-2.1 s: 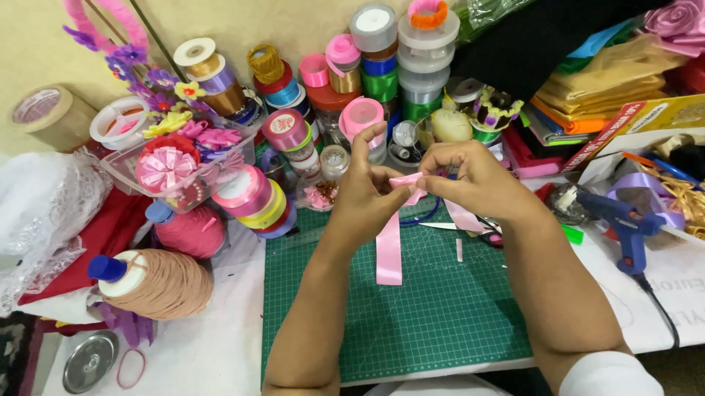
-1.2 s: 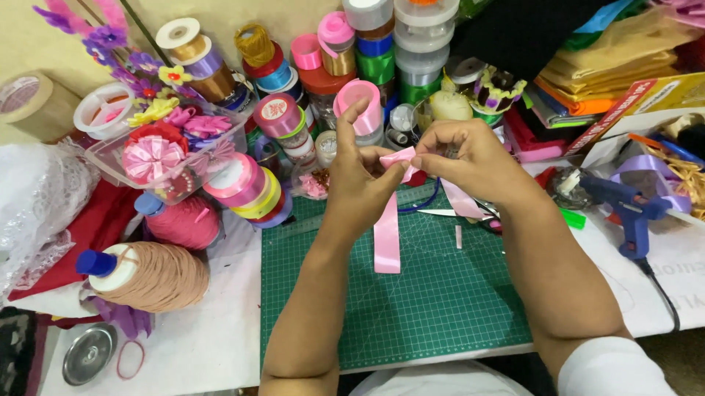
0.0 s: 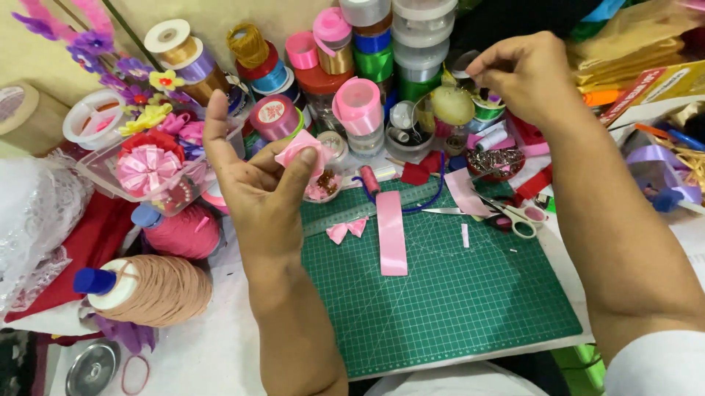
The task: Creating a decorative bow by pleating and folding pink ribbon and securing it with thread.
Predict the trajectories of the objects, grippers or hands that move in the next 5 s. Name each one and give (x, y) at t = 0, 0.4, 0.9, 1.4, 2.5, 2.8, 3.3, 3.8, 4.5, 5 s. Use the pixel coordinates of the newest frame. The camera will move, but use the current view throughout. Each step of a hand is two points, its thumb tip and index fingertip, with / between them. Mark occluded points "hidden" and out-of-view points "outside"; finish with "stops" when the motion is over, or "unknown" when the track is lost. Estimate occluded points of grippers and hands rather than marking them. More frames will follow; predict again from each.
folded pink satin ribbon piece: (303, 153) (308, 148) (337, 145) (373, 147) (367, 147) (369, 147) (370, 148) (376, 149) (376, 148) (362, 146)
left hand: (309, 148)/(220, 100) (310, 143)/(220, 98) (338, 143)/(260, 94) (369, 153)/(313, 110) (374, 147)/(282, 103) (374, 147)/(288, 101) (382, 148)/(288, 101) (386, 150)/(291, 100) (387, 151)/(289, 105) (369, 145)/(275, 106)
right hand: (477, 76)/(469, 71) (470, 107)/(467, 105) (459, 94)/(444, 85) (405, 159)/(396, 144) (406, 159)/(395, 144) (406, 160)/(395, 148) (404, 161)/(394, 152) (404, 157)/(397, 152) (408, 154)/(401, 147) (413, 154)/(408, 146)

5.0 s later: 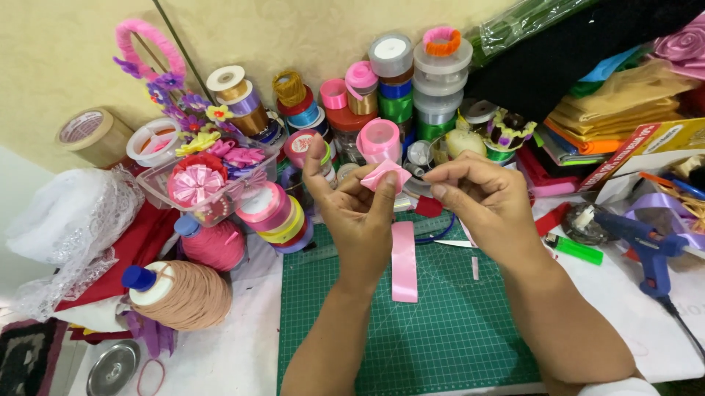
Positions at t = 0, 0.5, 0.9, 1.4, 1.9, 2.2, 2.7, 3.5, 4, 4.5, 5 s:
folded pink satin ribbon piece: (387, 176) (395, 179) (397, 180) (401, 183) (400, 179) (400, 181) (402, 181) (396, 179) (399, 180) (396, 179) (401, 183)
left hand: (393, 175)/(316, 140) (404, 180)/(326, 141) (406, 182)/(327, 143) (413, 183)/(337, 143) (407, 183)/(331, 146) (405, 180)/(352, 139) (408, 182)/(366, 143) (404, 180)/(329, 147) (406, 180)/(337, 141) (403, 179)/(340, 139) (415, 181)/(336, 154)

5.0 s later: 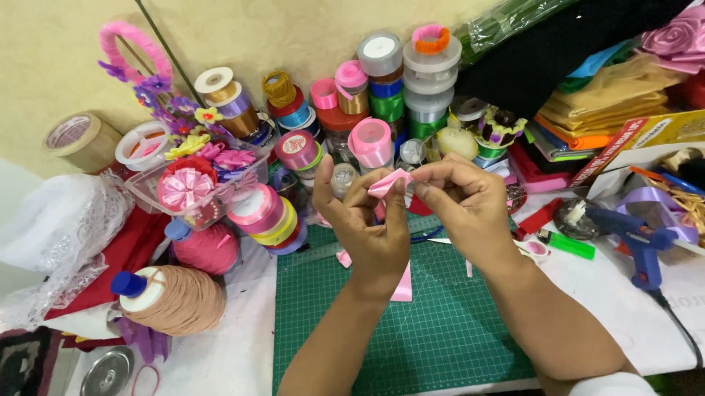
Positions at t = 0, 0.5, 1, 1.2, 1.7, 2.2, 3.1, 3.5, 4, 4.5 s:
left hand: (404, 182)/(324, 155) (396, 179)/(332, 144) (395, 182)/(348, 142) (398, 182)/(350, 142) (398, 180)/(330, 146) (398, 180)/(328, 148) (401, 178)/(344, 145) (400, 178)/(383, 184) (403, 179)/(398, 170) (400, 183)/(395, 171)

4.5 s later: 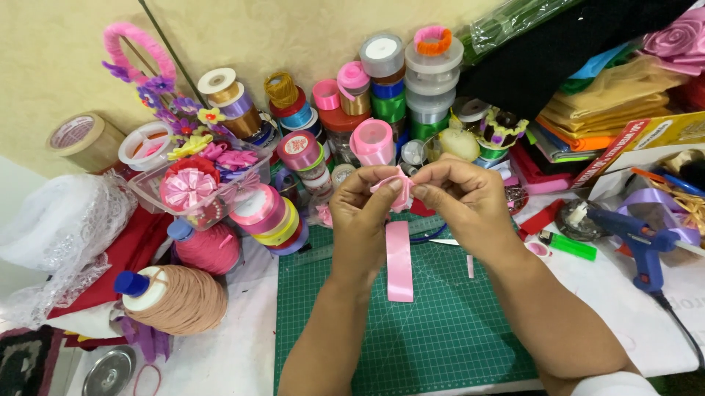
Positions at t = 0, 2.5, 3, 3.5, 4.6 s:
folded pink satin ribbon piece: (394, 189) (377, 177) (378, 175) (382, 177) (393, 188)
left hand: (402, 182)/(397, 170) (381, 174)/(352, 142) (383, 174)/(352, 141) (384, 176)/(350, 142) (400, 185)/(349, 138)
right hand: (411, 187)/(410, 181) outside unknown

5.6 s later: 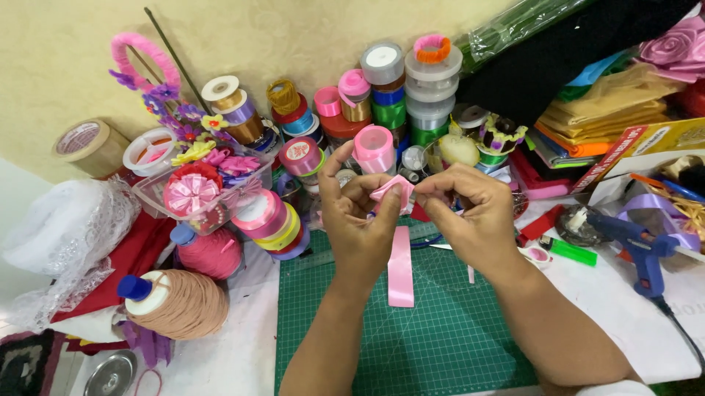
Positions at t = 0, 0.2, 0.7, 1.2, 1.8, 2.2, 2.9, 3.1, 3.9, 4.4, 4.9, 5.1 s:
left hand: (401, 186)/(349, 143) (401, 186)/(348, 142) (402, 185)/(355, 149) (402, 184)/(354, 158) (395, 185)/(337, 149) (390, 186)/(337, 148) (398, 185)/(328, 145) (400, 186)/(325, 144) (401, 187)/(333, 143) (391, 184)/(327, 141) (392, 186)/(335, 143) (390, 187)/(339, 144)
right hand: (421, 199)/(414, 191) (422, 198)/(414, 191) (422, 195)/(415, 189) (422, 192)/(416, 187) (421, 193)/(415, 190) (418, 194)/(411, 192) (420, 196)/(423, 181) (420, 198)/(426, 182) (421, 197)/(436, 189) (409, 202)/(407, 186) (412, 201)/(407, 190) (413, 201)/(406, 192)

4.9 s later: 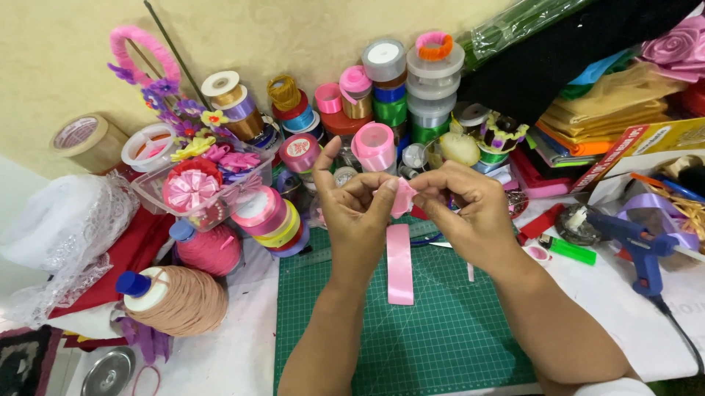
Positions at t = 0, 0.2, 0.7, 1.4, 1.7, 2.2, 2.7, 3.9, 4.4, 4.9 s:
folded pink satin ribbon piece: (399, 196) (397, 197) (395, 202) (403, 205) (404, 203) (411, 215) (420, 220) (370, 230) (318, 223) (300, 221)
sewing needle with pink thread: (414, 195) (413, 195) (409, 198) (416, 200) (418, 199) (422, 200) (435, 185) hidden hidden hidden
left hand: (394, 183)/(336, 139) (392, 183)/(341, 141) (388, 183)/(346, 143) (403, 191)/(367, 147) (408, 194)/(364, 143) (423, 208)/(379, 146) (425, 212)/(397, 151) (373, 225)/(367, 163) (314, 214)/(303, 159) (299, 214)/(283, 161)
right hand: (413, 198)/(409, 187) (414, 198)/(408, 189) (407, 202)/(406, 188) (410, 205)/(412, 193) (414, 204)/(415, 189) (421, 200)/(419, 198) (447, 164)/(441, 175) unknown

